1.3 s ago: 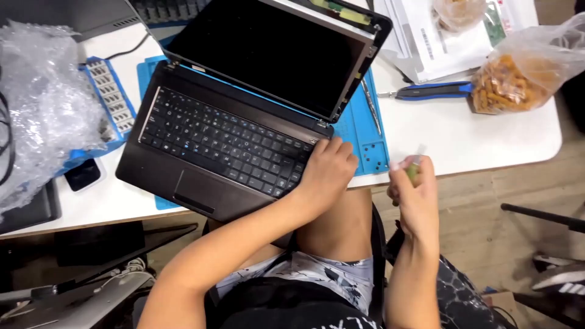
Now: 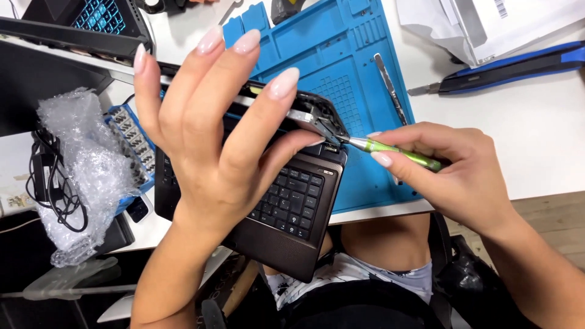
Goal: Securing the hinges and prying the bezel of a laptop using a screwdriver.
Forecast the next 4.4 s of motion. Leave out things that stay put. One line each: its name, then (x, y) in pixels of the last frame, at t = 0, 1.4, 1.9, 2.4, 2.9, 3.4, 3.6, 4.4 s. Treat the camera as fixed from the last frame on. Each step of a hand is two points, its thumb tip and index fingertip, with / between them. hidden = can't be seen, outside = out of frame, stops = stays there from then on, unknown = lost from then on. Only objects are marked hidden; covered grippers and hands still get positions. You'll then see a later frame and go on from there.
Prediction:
green precision screwdriver: (393, 152) (374, 156) (383, 161) (388, 162) (391, 159) (392, 153) (392, 151) (387, 156)
left hand: (311, 134)/(285, 82) (323, 147)/(308, 139) (345, 148)/(347, 136) (342, 151)/(343, 134) (344, 145)/(329, 144) (350, 214)/(338, 139) (339, 175)/(341, 140) (341, 149)/(336, 143)
right hand: (382, 158)/(377, 145) (376, 159)/(378, 144) (410, 168)/(394, 176) (409, 171)/(389, 152) (381, 178)/(394, 141) (387, 162)/(392, 136) (395, 158)/(396, 141) (375, 160)/(389, 145)

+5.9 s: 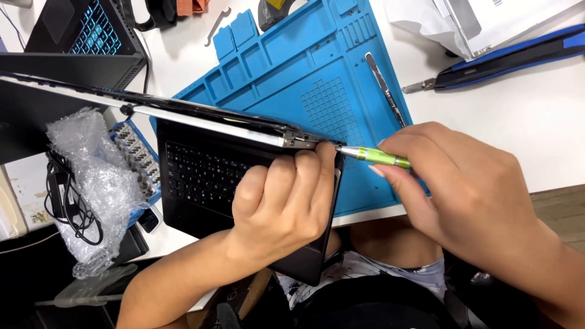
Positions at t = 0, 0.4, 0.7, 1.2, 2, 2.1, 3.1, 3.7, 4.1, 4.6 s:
green precision screwdriver: (381, 157) (386, 156) (387, 156) (385, 156) (376, 153) (374, 153) (367, 149) (464, 129) (447, 134) (380, 167)
left hand: (322, 149)/(321, 156) (330, 140)/(323, 164) (315, 160)/(320, 144) (317, 158)/(319, 143) (314, 154)/(320, 146) (314, 153)/(321, 148) (308, 159)/(310, 161) (363, 165)/(363, 175) (373, 148)/(375, 166) (324, 162)/(308, 162)
right hand: (381, 161)/(389, 149) (384, 164)/(394, 151) (377, 169)/(384, 149) (377, 168)/(378, 150) (369, 156)/(379, 146) (372, 151)/(377, 145) (364, 145)/(370, 140) (440, 128)/(454, 118) (428, 138)/(428, 118) (374, 175)/(363, 157)

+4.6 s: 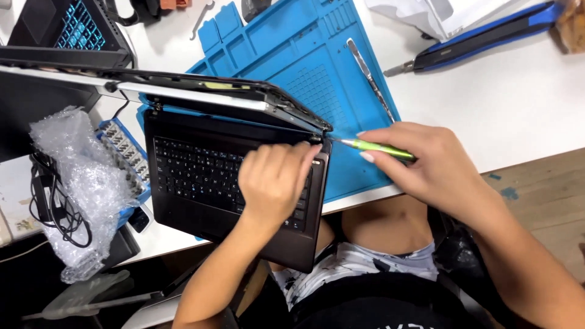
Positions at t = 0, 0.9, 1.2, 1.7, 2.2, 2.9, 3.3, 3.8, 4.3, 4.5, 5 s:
green precision screwdriver: (375, 148) (374, 140) (375, 140) (372, 139) (371, 140) (355, 137) (354, 140) (360, 133) (363, 133) (364, 132) (368, 137)
left hand: (320, 146)/(304, 147) (325, 133)/(301, 141) (325, 133)/(302, 140) (324, 132)/(302, 140) (323, 134)/(301, 141) (330, 146)/(332, 138) (323, 136)/(322, 143) (322, 134)/(324, 142) (328, 127)/(320, 146) (328, 132)/(319, 153) (330, 142)/(316, 160)
right hand: (369, 156)/(358, 140) (362, 144)/(351, 133) (360, 144)/(348, 136) (360, 142)/(348, 134) (358, 137)/(351, 145) (358, 145)/(356, 132) (355, 141)/(357, 164) (359, 144)/(363, 132) (364, 143)/(367, 141) (363, 139)/(359, 128) (362, 146)/(364, 135)

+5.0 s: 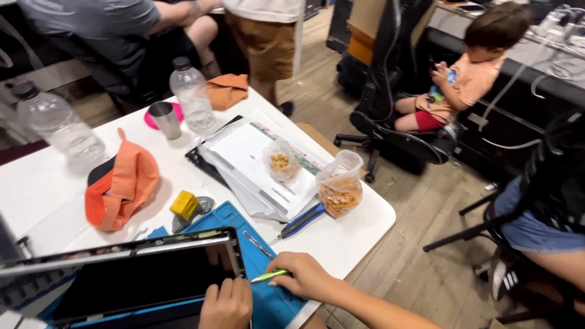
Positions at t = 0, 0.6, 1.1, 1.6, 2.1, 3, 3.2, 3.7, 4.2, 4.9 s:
left hand: (249, 279)/(241, 303) (238, 290)/(243, 301) (250, 274)/(249, 273) (257, 274)/(250, 275) (257, 276)/(253, 275) (258, 278)/(253, 274) (260, 276)/(255, 273) (259, 270)/(258, 270) stops
right hand: (269, 282)/(267, 276) (274, 286)/(266, 274) (271, 281)/(272, 273) (271, 283)/(283, 281) (271, 277)/(276, 275) (285, 271)/(281, 267) (280, 283)/(277, 271) (277, 280)/(288, 278) (280, 277)/(278, 272) (286, 262)/(283, 273)

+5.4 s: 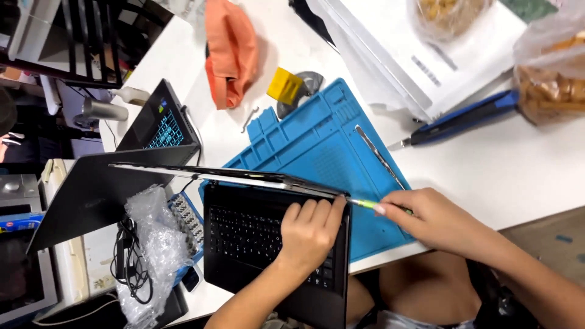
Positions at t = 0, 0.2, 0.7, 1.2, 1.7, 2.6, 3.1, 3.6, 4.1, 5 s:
green precision screwdriver: (375, 207) (374, 200) (377, 204) (375, 203) (375, 203) (374, 202) (368, 198) (427, 211) (489, 215) (379, 216)
left hand: (341, 200)/(341, 200) (335, 200)/(339, 201) (333, 199)/(338, 201) (332, 202)/(337, 205) (335, 201)/(334, 214) (330, 203)/(335, 208) (331, 205)/(336, 207) (357, 216)/(348, 224) (365, 209)/(378, 208) (319, 232)/(321, 222)
right hand: (385, 207)/(377, 216) (379, 206)/(372, 196) (374, 208)/(372, 204) (373, 206)/(373, 205) (371, 205)/(379, 214) (360, 210)/(362, 187) (372, 200)/(365, 195) (434, 215)/(417, 203) (502, 207)/(455, 223) (370, 226)/(354, 204)

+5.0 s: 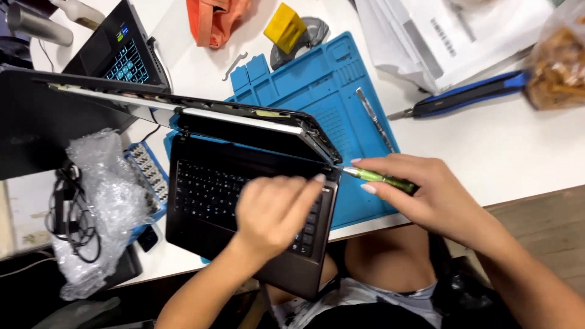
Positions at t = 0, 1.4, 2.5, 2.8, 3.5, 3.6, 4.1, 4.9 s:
green precision screwdriver: (379, 179) (383, 149) (359, 148) (366, 153) (385, 161) (372, 146) (384, 155) (378, 148)
left hand: (317, 190)/(320, 179) (318, 133)/(292, 121) (308, 127)/(304, 139) (262, 145)/(291, 156) (274, 147)/(295, 153) (270, 145)/(293, 156) (275, 146)/(295, 156) (298, 119)/(299, 148)
right hand: (369, 188)/(353, 165) (372, 158)/(360, 136) (371, 155)/(367, 140) (357, 173)/(356, 125) (376, 179)/(379, 137) (386, 150)/(374, 152) (369, 175)/(375, 135) (390, 162)/(399, 146)

